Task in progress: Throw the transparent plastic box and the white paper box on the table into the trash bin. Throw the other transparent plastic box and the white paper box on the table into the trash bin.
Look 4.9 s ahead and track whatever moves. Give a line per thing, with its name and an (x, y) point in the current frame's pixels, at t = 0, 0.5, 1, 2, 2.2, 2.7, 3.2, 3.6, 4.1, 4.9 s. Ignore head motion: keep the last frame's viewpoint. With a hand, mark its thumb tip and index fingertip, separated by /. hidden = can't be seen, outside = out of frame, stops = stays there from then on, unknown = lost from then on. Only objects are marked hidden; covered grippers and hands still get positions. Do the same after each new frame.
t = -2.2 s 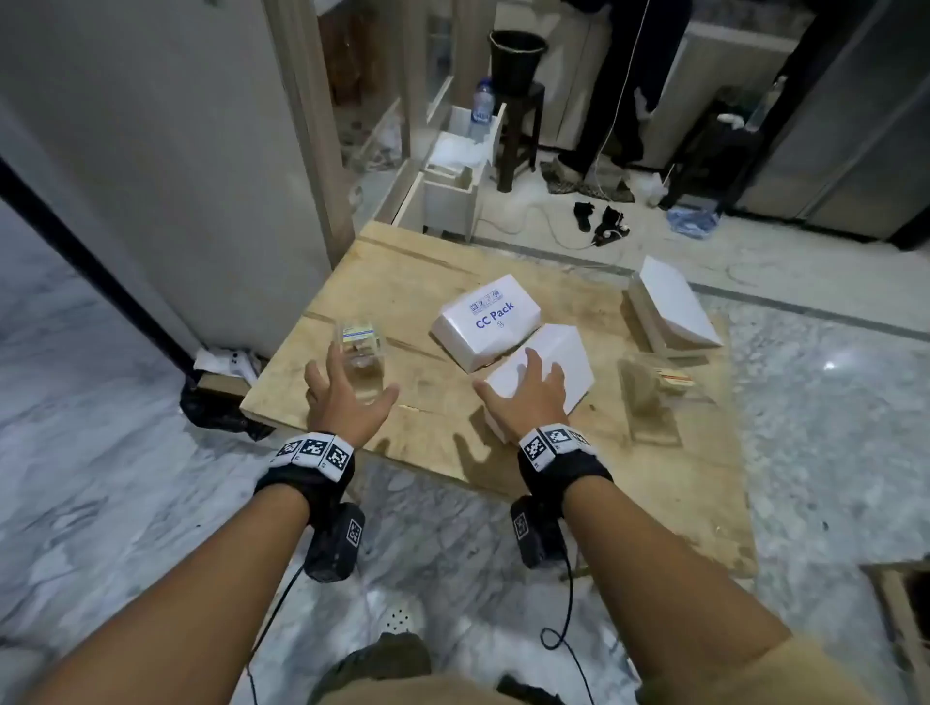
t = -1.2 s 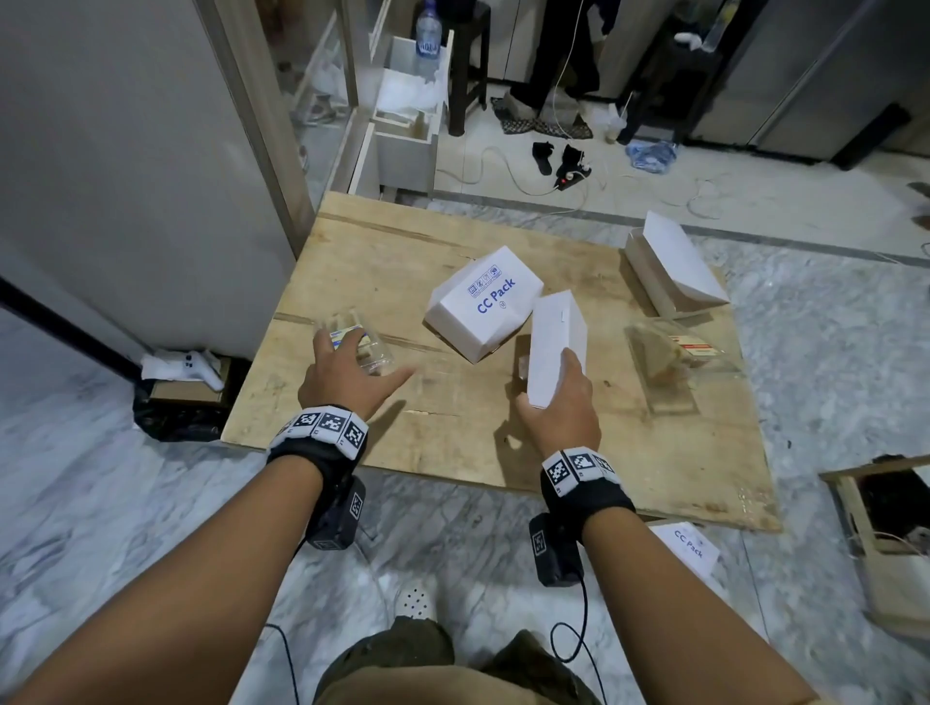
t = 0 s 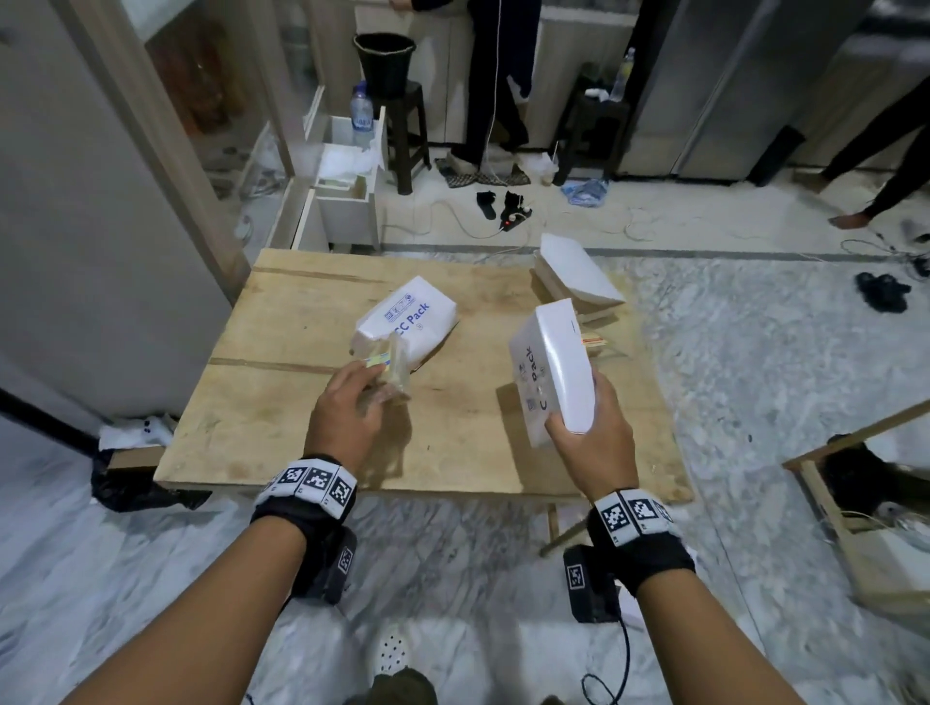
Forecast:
transparent plastic box: (385, 366) (606, 380) (727, 408) (679, 437) (649, 448) (615, 448) (603, 442) (599, 444) stops
white CC Pack paper box: (552, 369) (752, 424) (837, 420) (763, 425) (717, 425) (624, 428) (605, 435) stops
left hand: (384, 397)/(383, 373) (620, 414)/(627, 389) (768, 403)/(757, 387) (726, 427)/(713, 418) (694, 436)/(682, 428) (656, 436)/(646, 428) (651, 439)/(629, 419) (698, 421)/(685, 415) (754, 374)/(732, 369) (644, 372)/(605, 336)
right hand: (552, 413)/(581, 371) (780, 482)/(825, 441) (870, 460)/(899, 428) (806, 441)/(807, 417) (755, 438)/(757, 416) (663, 422)/(663, 410) (672, 425)/(665, 415) (700, 401)/(690, 389) (781, 359)/(754, 343) (694, 307)/(676, 295)

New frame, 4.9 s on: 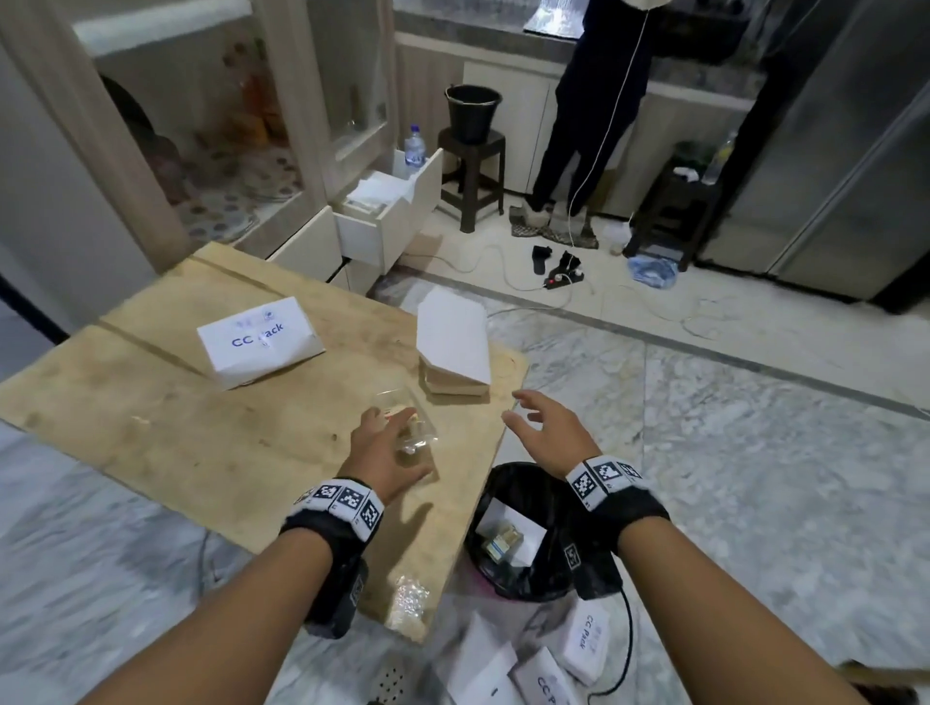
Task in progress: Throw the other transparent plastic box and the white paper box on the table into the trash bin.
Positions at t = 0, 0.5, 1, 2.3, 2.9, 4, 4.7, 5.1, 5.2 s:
transparent plastic box: (405, 422) (397, 409) (385, 409) (472, 440) (595, 568) (533, 538) (556, 577) stops
white paper box with loose lid: (453, 343) (453, 343) (447, 340) (559, 422) (634, 568) (528, 528) stops
left hand: (429, 467)/(412, 413) (408, 418)/(407, 396) (385, 399)/(392, 377) (467, 406)/(474, 391) (578, 539)/(579, 517) (527, 540)/(516, 518) (563, 529)/(556, 523) (520, 531)/(508, 514) (480, 524)/(468, 508)
right hand: (506, 411)/(511, 392) (463, 374)/(478, 356) (428, 359)/(486, 343) (572, 447)/(603, 418) (658, 599)/(681, 567) (572, 557)/(577, 542) (589, 534)/(586, 517) (557, 525)/(552, 501) (525, 517)/(521, 491)

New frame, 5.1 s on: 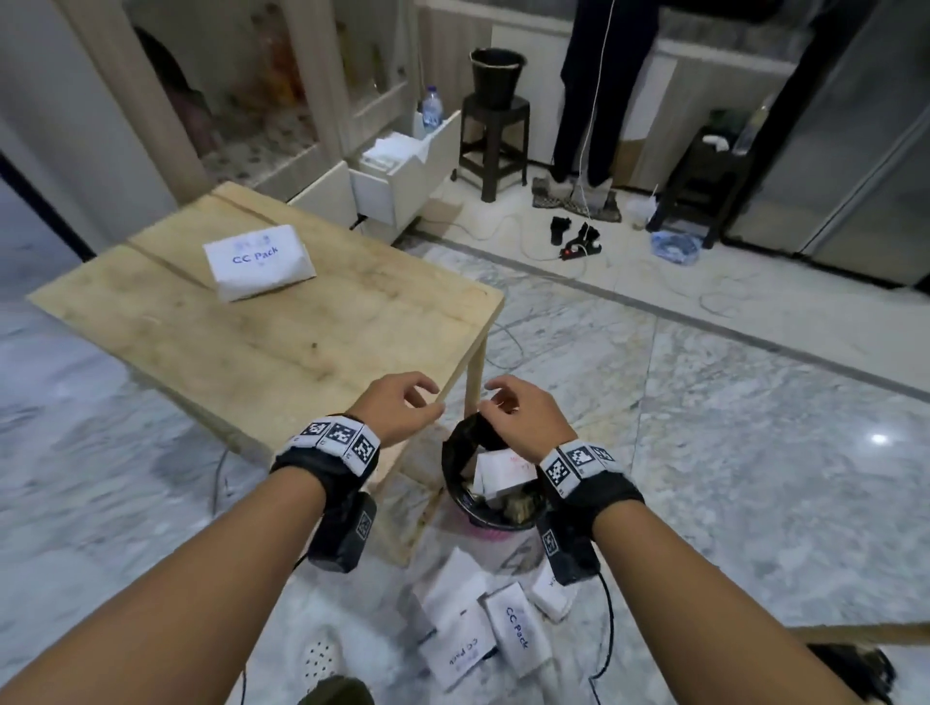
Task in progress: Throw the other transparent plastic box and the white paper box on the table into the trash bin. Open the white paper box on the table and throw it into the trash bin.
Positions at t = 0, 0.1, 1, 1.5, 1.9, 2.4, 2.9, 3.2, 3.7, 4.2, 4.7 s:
white CC Pack paper box: (259, 262) (259, 262) (259, 262) (259, 262) (263, 263) (272, 269) (269, 275) (268, 275) (252, 269) (249, 284) (268, 290)
left hand: (447, 404)/(442, 395) (407, 389)/(403, 381) (84, 264)/(94, 256) (166, 216)/(170, 215) (204, 212)/(206, 212) (214, 224)/(217, 223) (215, 232)/(218, 232) (212, 233)/(216, 234) (197, 238)/(200, 239) (183, 264)/(196, 253) (203, 263)/(215, 255)
right hand: (479, 402)/(483, 389) (446, 386)/(451, 372) (195, 250)/(220, 246) (255, 218)/(275, 215) (269, 248)/(299, 223) (269, 259)/(302, 259) (258, 259)/(299, 253) (271, 265)/(303, 245) (247, 250)/(283, 235) (241, 281)/(275, 268) (262, 281)/(302, 282)

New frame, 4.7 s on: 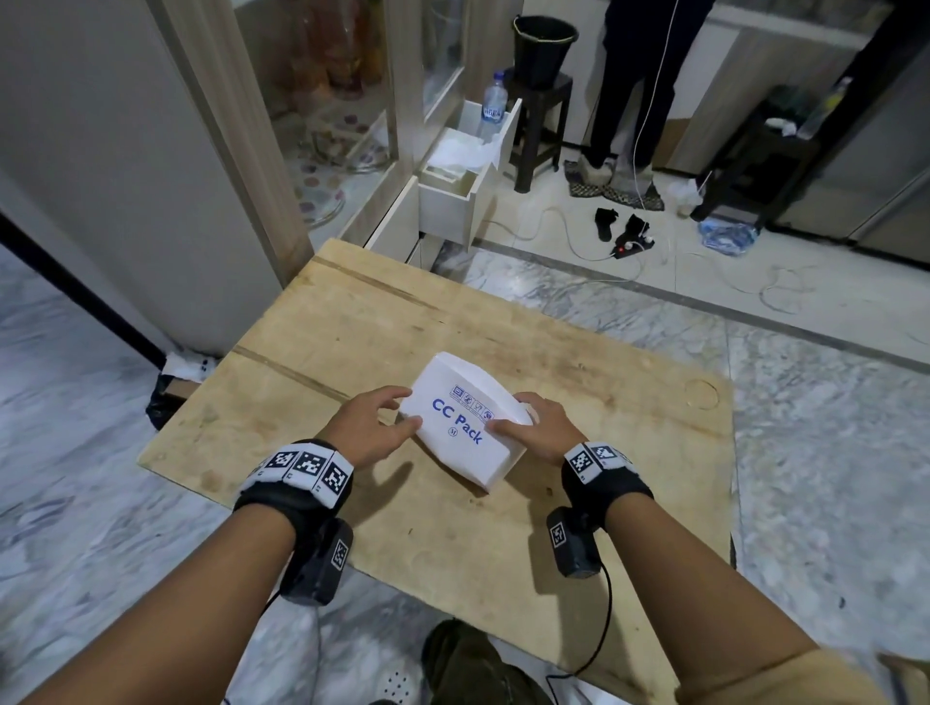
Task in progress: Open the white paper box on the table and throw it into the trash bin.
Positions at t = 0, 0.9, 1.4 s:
white CC Pack paper box: (465, 417) (494, 427) (624, 526)
left hand: (422, 420)/(416, 393) (454, 427)/(448, 395) (560, 535)/(552, 506)
right hand: (484, 423)/(505, 401) (513, 441)/(535, 397) (648, 564)/(685, 510)

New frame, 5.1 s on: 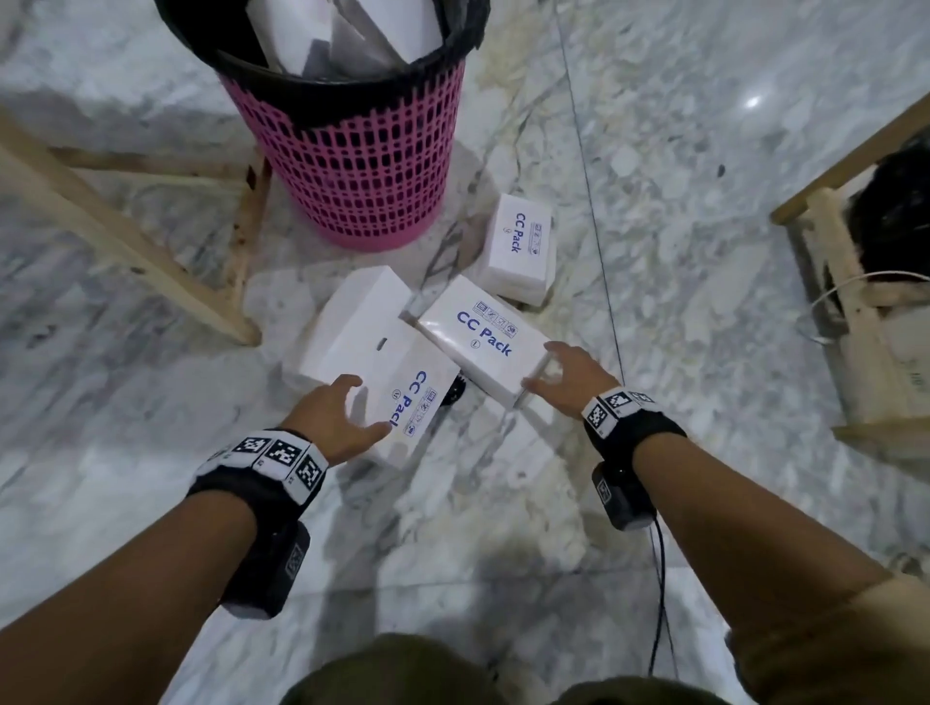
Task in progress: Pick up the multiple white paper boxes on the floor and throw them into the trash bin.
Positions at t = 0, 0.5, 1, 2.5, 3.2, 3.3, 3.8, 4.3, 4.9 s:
white CC Pack paper box: (405, 394) (402, 395) (399, 394) (321, 25) outside outside outside stops
white CC Pack paper box: (485, 337) (481, 340) (485, 349) outside outside outside outside outside outside
left hand: (392, 426)/(359, 383) (387, 434)/(345, 395) (383, 430)/(345, 392) (259, 67)/outside outside outside (266, 10)/outside (339, 188)/(327, 167) (393, 341)/(353, 289)
right hand: (520, 383)/(545, 345) (493, 378)/(537, 333) (489, 390)/(537, 343) outside outside outside outside (476, 118)/(491, 96) (523, 296)/(557, 267)

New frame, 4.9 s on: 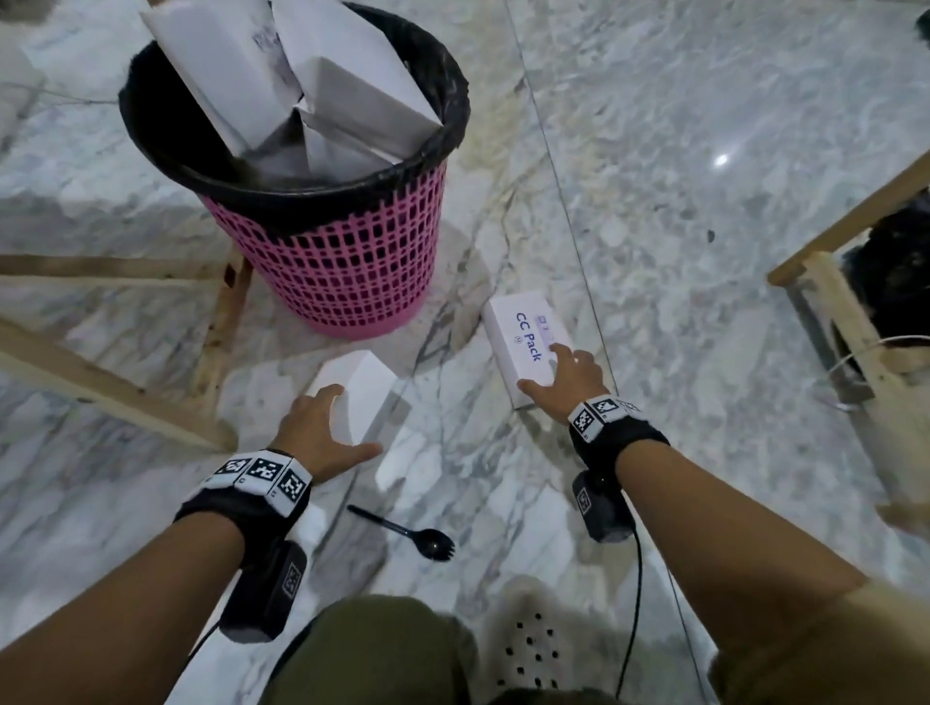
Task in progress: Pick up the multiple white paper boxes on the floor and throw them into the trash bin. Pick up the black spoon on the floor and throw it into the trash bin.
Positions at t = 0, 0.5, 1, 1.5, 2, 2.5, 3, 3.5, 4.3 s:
small white CC Pack paper box: (526, 343) (519, 339) (518, 323) (543, 180) (479, 3) (365, 42) (397, 54) (403, 65) (403, 65)
white paper box with red print: (353, 392) (358, 399) (344, 375) (325, 310) (222, 118) (232, 84) (260, 87) (258, 77) (258, 77)
left hand: (380, 447)/(336, 388) (366, 463)/(339, 383) (349, 430)/(320, 364) (310, 353)/(256, 249) (135, 65)/outside (217, 64)/(87, 19) (221, 89)/(131, 3) (191, 37)/outside (326, 453)/(308, 409)
right hand: (521, 382)/(555, 347) (496, 394)/(560, 355) (502, 363)/(562, 339) (542, 238)/(618, 180) (481, 15)/outside (332, 10)/(395, 21) outside/(411, 16) outside (423, 488)/(433, 460)

